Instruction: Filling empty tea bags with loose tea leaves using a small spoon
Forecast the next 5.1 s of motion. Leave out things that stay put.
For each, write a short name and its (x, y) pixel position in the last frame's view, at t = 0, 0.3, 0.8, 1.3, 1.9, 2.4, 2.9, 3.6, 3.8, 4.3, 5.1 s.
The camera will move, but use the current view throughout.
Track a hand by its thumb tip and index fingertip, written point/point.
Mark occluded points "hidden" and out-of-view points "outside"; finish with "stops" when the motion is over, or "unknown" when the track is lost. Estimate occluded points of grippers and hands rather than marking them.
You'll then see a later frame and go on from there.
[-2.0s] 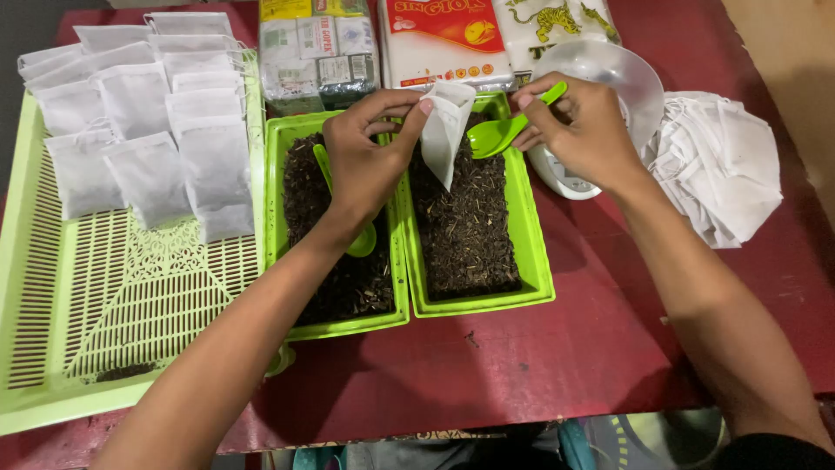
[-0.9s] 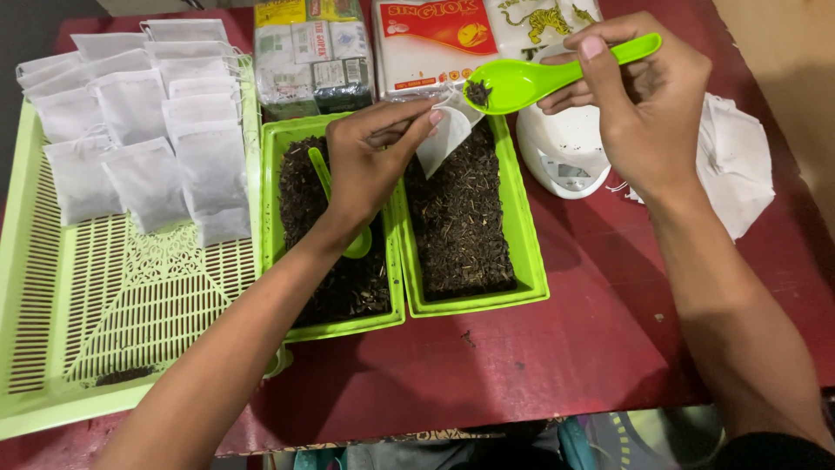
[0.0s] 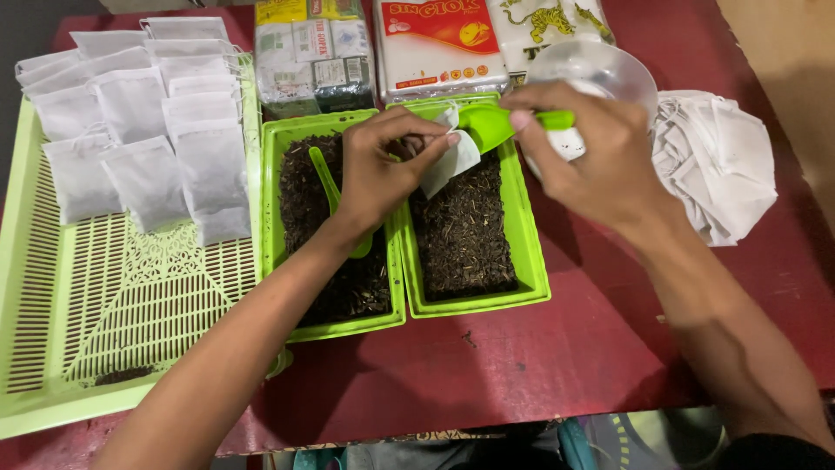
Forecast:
green plastic spoon: (502, 123) (462, 105) (524, 106) (490, 253) (479, 156) (463, 255) (474, 176) (477, 118) (498, 147) (513, 193) (491, 201)
white drawstring tea bag: (450, 157) (450, 141) (437, 115) (436, 115) (416, 103) (414, 106) (413, 99) (414, 98) (406, 95) (421, 121) (430, 133)
left hand: (457, 144)/(452, 133) (448, 134)/(447, 123) (418, 106)/(414, 103) (417, 106)/(413, 104) (400, 87)/(394, 78) (401, 88)/(397, 80) (398, 85)/(392, 73) (398, 88)/(395, 72) (388, 83)/(381, 73) (399, 92)/(399, 85) (412, 99)/(412, 94)
right hand: (516, 117)/(511, 100) (502, 139)/(473, 118) (560, 77)/(558, 61) (464, 217)/(475, 229) (492, 109)/(494, 121) (450, 214)/(446, 224) (478, 133)/(475, 132) (515, 140)/(490, 121) (509, 139)/(516, 129) (505, 171)/(508, 174) (501, 201)/(503, 201)

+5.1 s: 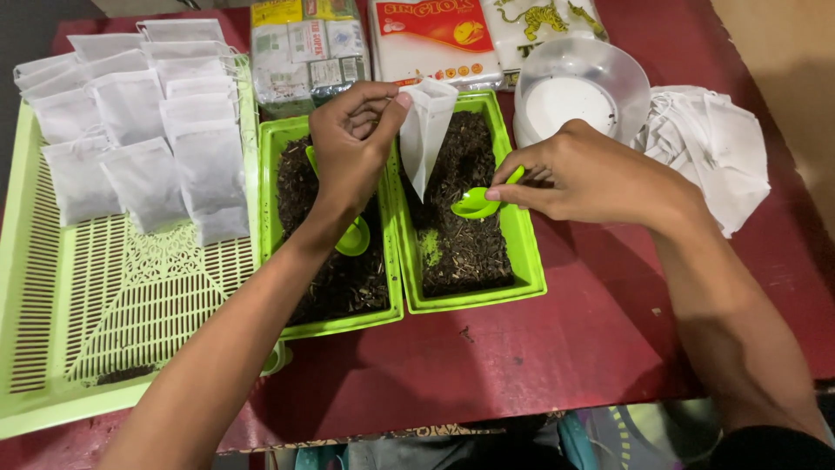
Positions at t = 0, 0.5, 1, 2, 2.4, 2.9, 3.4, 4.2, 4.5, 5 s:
green plastic spoon: (485, 198) (473, 194) (467, 196) (481, 174) (517, 134) (534, 63) (501, 74) (482, 222) (460, 159) (462, 198)
white drawstring tea bag: (424, 132) (427, 116) (423, 113) (415, 113) (433, 117) (440, 129) (442, 139) (416, 113) stops
left hand: (406, 98)/(406, 93) (405, 97)/(400, 81) (402, 96)/(398, 83) (391, 91)/(388, 85) (416, 105)/(412, 97) (425, 114)/(429, 104) (428, 114)/(429, 105) (397, 93)/(395, 82) (391, 87)/(390, 76) (389, 87)/(390, 76)
right hand: (495, 197)/(497, 198) (483, 191)/(482, 185) (478, 191)/(477, 193) (512, 168)/(498, 157) (568, 108)/(558, 108) (577, 58)/(568, 47) (524, 108)/(520, 96) (490, 205)/(478, 208) (480, 147)/(469, 145) (487, 187)/(475, 184)

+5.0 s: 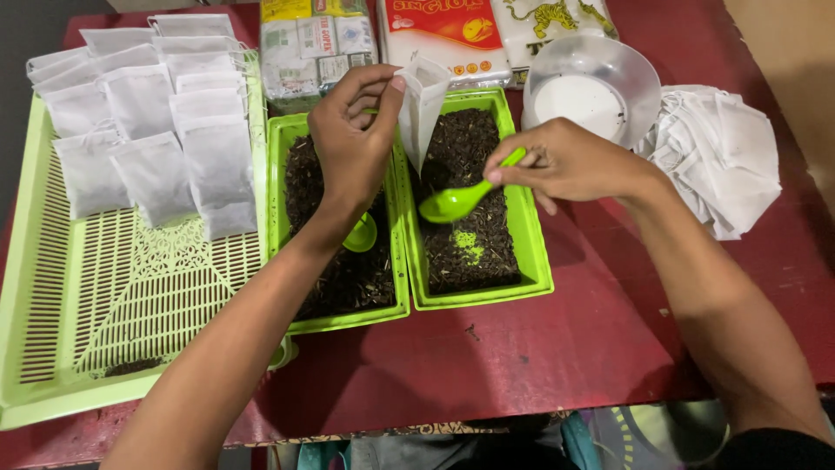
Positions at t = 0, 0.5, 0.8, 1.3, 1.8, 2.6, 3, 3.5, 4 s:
green plastic spoon: (471, 195) (477, 157) (488, 208) (513, 133) (514, 202) (502, 194) (512, 169) (532, 105) (520, 94)
white drawstring tea bag: (421, 107) (420, 106) (421, 108) (421, 108) (423, 110) (426, 113) (430, 114) (447, 132) (451, 145)
left hand: (400, 82)/(401, 72) (399, 82)/(398, 71) (398, 84)/(399, 71) (402, 86)/(402, 76) (407, 86)/(406, 78) (408, 90)/(407, 80) (410, 91)/(413, 85) (435, 107)/(433, 101) (441, 116)/(440, 108)
right hand: (496, 183)/(484, 181) (499, 147)/(495, 149) (502, 186)/(502, 197) (526, 124)/(530, 114) (519, 202)/(520, 199) (508, 228)/(502, 206) (528, 202)/(523, 182) (543, 147)/(562, 129) (538, 133)/(545, 108)

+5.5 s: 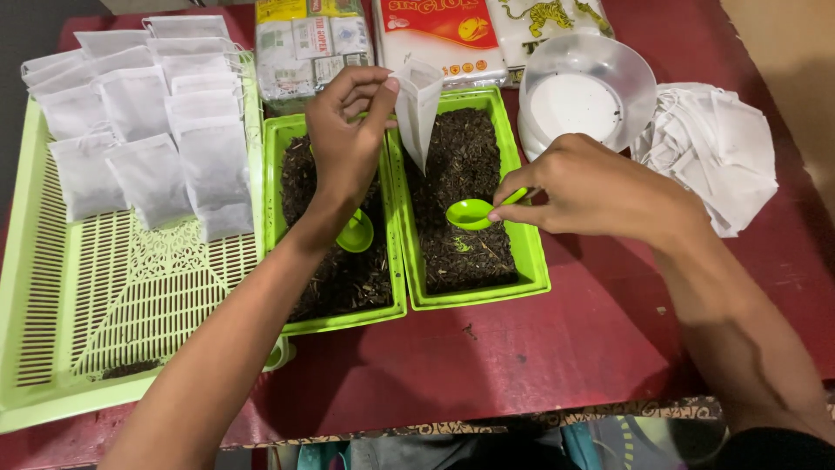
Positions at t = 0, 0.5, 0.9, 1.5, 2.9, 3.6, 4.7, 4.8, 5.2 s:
green plastic spoon: (483, 211) (472, 200) (476, 194) (536, 97) (526, 93) (497, 168) (509, 133) (517, 118) (549, 60)
white drawstring tea bag: (419, 111) (421, 112) (420, 112) (439, 126) (424, 112) (425, 112) (430, 111) (429, 111) (447, 131)
left hand: (394, 84)/(395, 78) (396, 87)/(397, 81) (397, 85)/(397, 81) (423, 104)/(420, 100) (404, 92)/(402, 85) (406, 92)/(403, 82) (416, 93)/(412, 78) (416, 96)/(413, 82) (440, 110)/(438, 96)
right hand: (497, 224)/(496, 214) (485, 220)/(487, 208) (495, 213)/(493, 197) (548, 122)/(564, 95) (546, 104)/(558, 86) (510, 171)/(512, 152) (529, 131)/(541, 117) (536, 116)/(552, 102) (565, 58)/(600, 45)

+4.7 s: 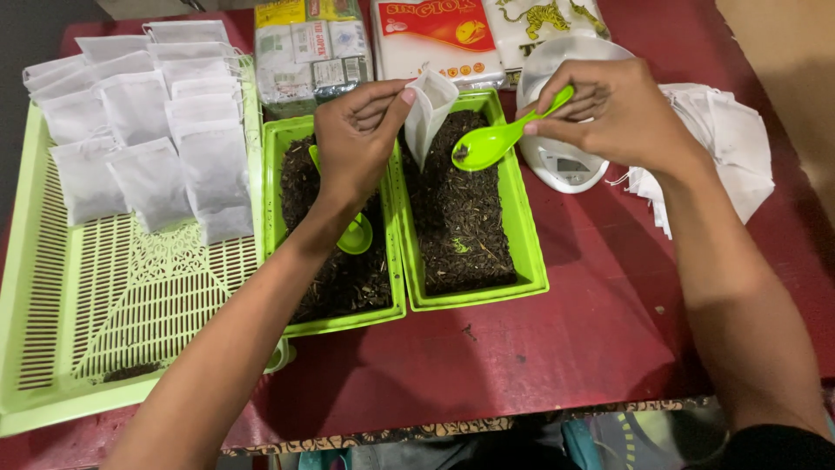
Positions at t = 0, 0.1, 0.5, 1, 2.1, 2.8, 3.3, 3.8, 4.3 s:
green plastic spoon: (506, 134) (515, 119) (546, 62) (507, 83) (491, 128) (518, 87) stops
white drawstring tea bag: (428, 114) (427, 114) (445, 134) (444, 142) (432, 125) (464, 92) (457, 83) (467, 105) (466, 100)
left hand: (414, 96)/(410, 81) (414, 99)/(410, 85) (438, 112)/(435, 99) (435, 112)/(433, 101) (417, 102)/(425, 89) (415, 112)/(443, 106) (448, 126)/(450, 121) (466, 151)/(452, 135) (460, 138)/(455, 128)
right hand: (526, 133)/(538, 119) (533, 117)/(548, 103) (561, 60)/(595, 47) (533, 99)/(546, 113) (499, 127)/(482, 90) (475, 133)/(475, 129) (469, 149)/(455, 131) stops

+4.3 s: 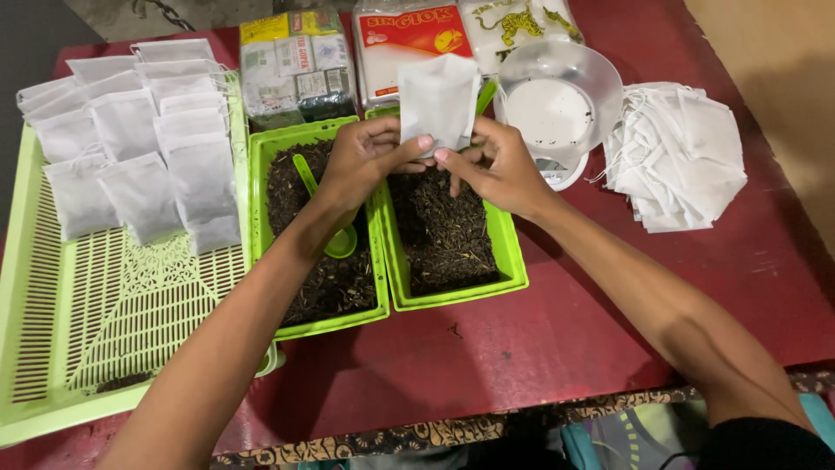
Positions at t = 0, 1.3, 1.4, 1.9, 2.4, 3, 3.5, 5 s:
white drawstring tea bag: (437, 106) (452, 117) (451, 112) (432, 116) (435, 124) (425, 120) (439, 122) (435, 111)
left hand: (432, 142)/(429, 133) (434, 150)/(430, 144) (434, 149)/(429, 142) (440, 163)/(438, 141) (436, 147)/(431, 131) (435, 142)/(427, 138) (423, 123)/(427, 122) (420, 134)/(418, 120)
right hand: (446, 157)/(432, 136) (445, 154)/(430, 132) (448, 154)/(433, 131) (449, 151)/(439, 118) (440, 157)/(431, 132) (442, 154)/(447, 138) (449, 148)/(446, 109) (453, 140)/(433, 122)

